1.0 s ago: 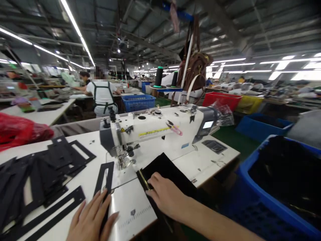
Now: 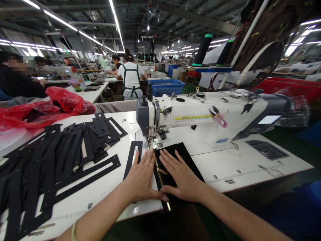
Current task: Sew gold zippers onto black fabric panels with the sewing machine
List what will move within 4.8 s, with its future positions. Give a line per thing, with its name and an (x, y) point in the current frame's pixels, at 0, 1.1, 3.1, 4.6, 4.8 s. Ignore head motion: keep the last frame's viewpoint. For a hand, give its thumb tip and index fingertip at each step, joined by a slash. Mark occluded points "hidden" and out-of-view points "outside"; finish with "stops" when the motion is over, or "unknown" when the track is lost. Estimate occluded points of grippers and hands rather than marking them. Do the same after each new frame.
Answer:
black fabric panel with gold zipper: (176, 174) (175, 173) (180, 164) (171, 156) (170, 154)
black slotted zipper frame strip: (132, 161) (140, 178) (163, 161) (156, 158) (155, 156)
left hand: (169, 200)/(158, 153) (126, 172)/(139, 163) unknown
right hand: (160, 187)/(159, 157) (162, 186)/(155, 157) (160, 166)/(158, 149) (163, 165)/(151, 148) (164, 166)/(151, 148)

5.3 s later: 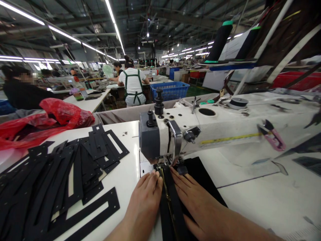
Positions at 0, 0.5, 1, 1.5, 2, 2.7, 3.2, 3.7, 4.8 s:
black fabric panel with gold zipper: (193, 194) (193, 191) (194, 195) (195, 197) (199, 205) (197, 193) (194, 182) (190, 177) (193, 183)
black slotted zipper frame strip: (171, 203) (171, 201) (171, 205) (171, 203) (173, 210) (172, 201) (169, 190) stops
left hand: (158, 189)/(166, 180) (159, 190)/(166, 181) (160, 188)/(166, 179) (161, 183)/(165, 180) (158, 201)/(167, 193) (157, 192)/(167, 185) (158, 180)/(164, 179) (157, 188)/(165, 180) (157, 197)/(167, 190)
right hand: (186, 214)/(164, 182) (186, 214)/(163, 182) (185, 213)/(164, 181) (182, 205)/(164, 178) outside outside/(170, 235) (178, 221)/(164, 212) unknown

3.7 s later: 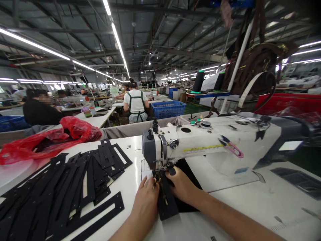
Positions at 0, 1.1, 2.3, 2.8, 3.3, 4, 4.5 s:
black fabric panel with gold zipper: (183, 182) (184, 185) (183, 176) (182, 174) (182, 173) (180, 170) (180, 169)
black slotted zipper frame strip: (165, 194) (166, 192) (164, 181) (162, 180) (163, 180) (161, 176) (159, 177)
left hand: (156, 192)/(163, 185) (156, 198)/(164, 191) (158, 182)/(162, 185) (159, 191)/(164, 190) (158, 184)/(163, 184) (157, 180)/(160, 180) (156, 180)/(159, 182)

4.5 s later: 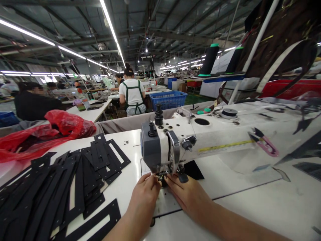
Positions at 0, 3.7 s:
black fabric panel with gold zipper: (189, 171) (203, 216)
black slotted zipper frame strip: (162, 180) (187, 179)
left hand: (159, 184)/(163, 185) (160, 193)/(162, 185)
right hand: (172, 185)/(165, 180) (192, 158)/(190, 155)

